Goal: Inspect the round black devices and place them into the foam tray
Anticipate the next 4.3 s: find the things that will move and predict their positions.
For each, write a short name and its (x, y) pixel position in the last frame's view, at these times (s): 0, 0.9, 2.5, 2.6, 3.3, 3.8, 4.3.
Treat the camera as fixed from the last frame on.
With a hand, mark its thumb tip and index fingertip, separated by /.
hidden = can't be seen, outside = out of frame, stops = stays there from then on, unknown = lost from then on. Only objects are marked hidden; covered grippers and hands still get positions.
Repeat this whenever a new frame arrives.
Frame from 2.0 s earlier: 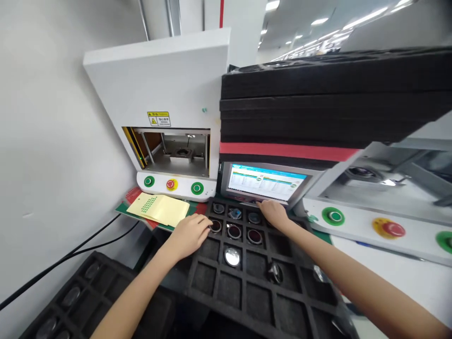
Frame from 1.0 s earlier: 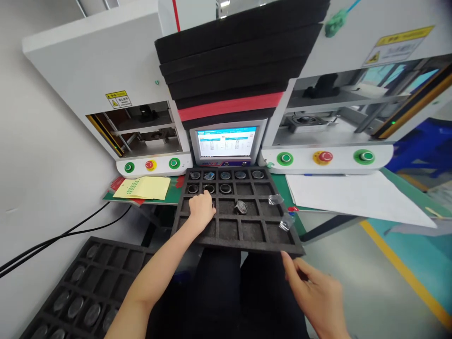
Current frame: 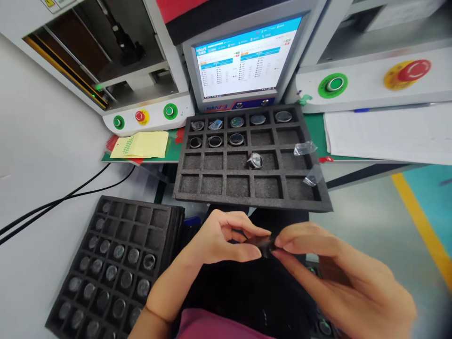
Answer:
round black device: (261, 246) (267, 247) (271, 260) (255, 237) (266, 232) (266, 228) (269, 236)
clear plastic film: (314, 176) (314, 176) (314, 176) (314, 176) (301, 215) (285, 264) (279, 242)
left hand: (270, 259)/(275, 237) (269, 253)/(268, 245) (267, 252)/(279, 260) (255, 228)/(267, 239) (270, 231)/(282, 225) (274, 228)/(265, 229) (255, 224)/(284, 231)

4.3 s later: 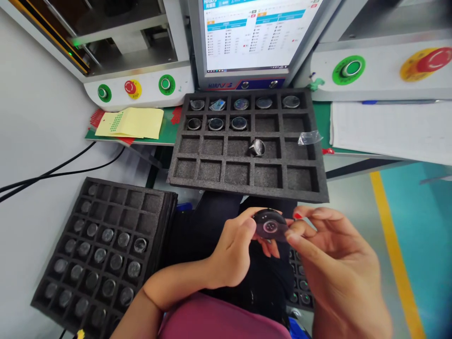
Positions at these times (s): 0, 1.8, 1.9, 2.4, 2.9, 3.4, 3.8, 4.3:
round black device: (269, 225) (265, 121) stops
round black device: (257, 148) hidden hidden (270, 213) (265, 222) (269, 233) (274, 240) (275, 241)
right hand: (289, 232)/(310, 217) (362, 242)/(381, 241) (361, 241)/(382, 241) (300, 213)/(318, 206) (292, 232)/(324, 209) (308, 248)/(364, 244) (312, 255)/(362, 248) (312, 251)/(371, 238)

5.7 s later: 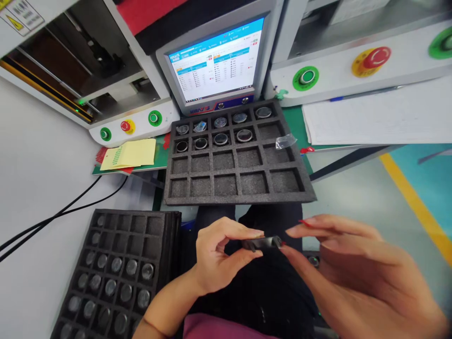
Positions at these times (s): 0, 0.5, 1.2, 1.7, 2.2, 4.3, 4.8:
round black device: (262, 243) (207, 192) (229, 216) (240, 215) (244, 222) hidden hidden
round black device: (148, 271) (148, 271) (148, 271) (148, 271) (148, 271) (148, 271) (146, 282)
clear plastic film: (285, 141) (285, 141) (274, 185) (251, 233) (248, 226) hidden hidden
left hand: (263, 254)/(259, 238) (210, 196)/(206, 201) (234, 208)/(237, 210) (234, 209)/(248, 212) (239, 216)/(250, 213) (135, 280)/(133, 279) (157, 284)/(150, 276)
right hand: (285, 246)/(320, 251) (313, 207)/(355, 214) (290, 180)/(326, 152) (264, 234)/(295, 217) (256, 226)/(284, 213) unknown

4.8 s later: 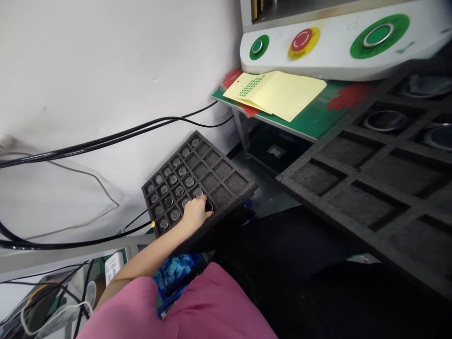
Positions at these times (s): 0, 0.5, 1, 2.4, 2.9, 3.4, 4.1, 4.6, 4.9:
round black device: (208, 207) (328, 233) outside outside stops
round black device: (198, 193) (198, 193) (198, 193) (198, 193) (198, 193) (334, 253) outside hidden hidden
left hand: (210, 213)/(207, 203) (299, 223)/(313, 216) outside (238, 135)/(239, 139) (204, 194)/(201, 190) (300, 238)/(318, 224) outside unknown

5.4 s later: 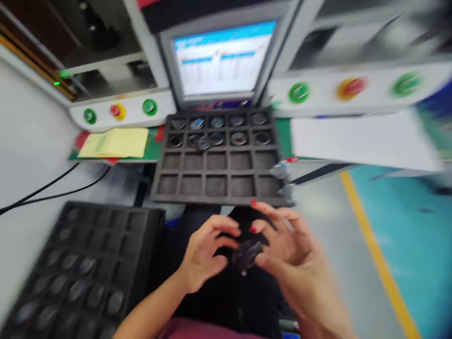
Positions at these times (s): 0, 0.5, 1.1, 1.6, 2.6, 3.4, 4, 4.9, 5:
round black device: (247, 255) hidden (241, 275) (247, 274) (241, 265) (242, 243) (244, 242) (243, 249) (237, 246)
right hand: (248, 255)/(269, 218) (253, 312)/(256, 229) (269, 264)/(284, 259) (261, 274)/(273, 255) (255, 281)/(263, 250) (246, 249)/(275, 232) (249, 238)/(261, 225) (254, 245)/(265, 236) (256, 247)/(265, 234)

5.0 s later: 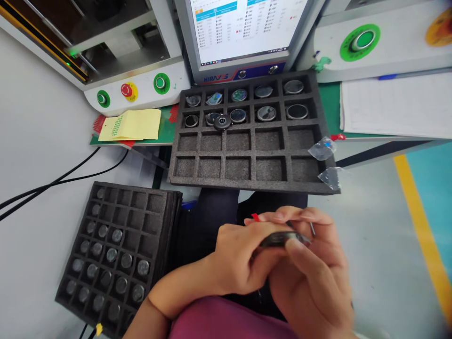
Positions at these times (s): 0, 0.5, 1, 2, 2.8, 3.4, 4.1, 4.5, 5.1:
round black device: (222, 121) (222, 121) (222, 121) (222, 121) (287, 218) (272, 229) (299, 239) (292, 247) (275, 236)
round black device: (282, 240) (270, 241) (311, 245) (207, 114) (199, 114) stops
left hand: (291, 257)/(300, 233) (262, 230)/(263, 244) (273, 220)/(292, 247) (215, 119)/(211, 118) (297, 228)/(296, 220) (309, 283)/(293, 194) (323, 306)/(324, 214) (293, 313)/(317, 226) (297, 294)/(299, 214)
right hand: (296, 238)/(311, 224) (261, 249)/(329, 224) (265, 272)/(344, 210) (322, 212)/(366, 208) (323, 226)/(417, 217) (322, 226)/(353, 211) (319, 237)/(370, 202) (306, 242)/(350, 196) (314, 235)/(347, 212)

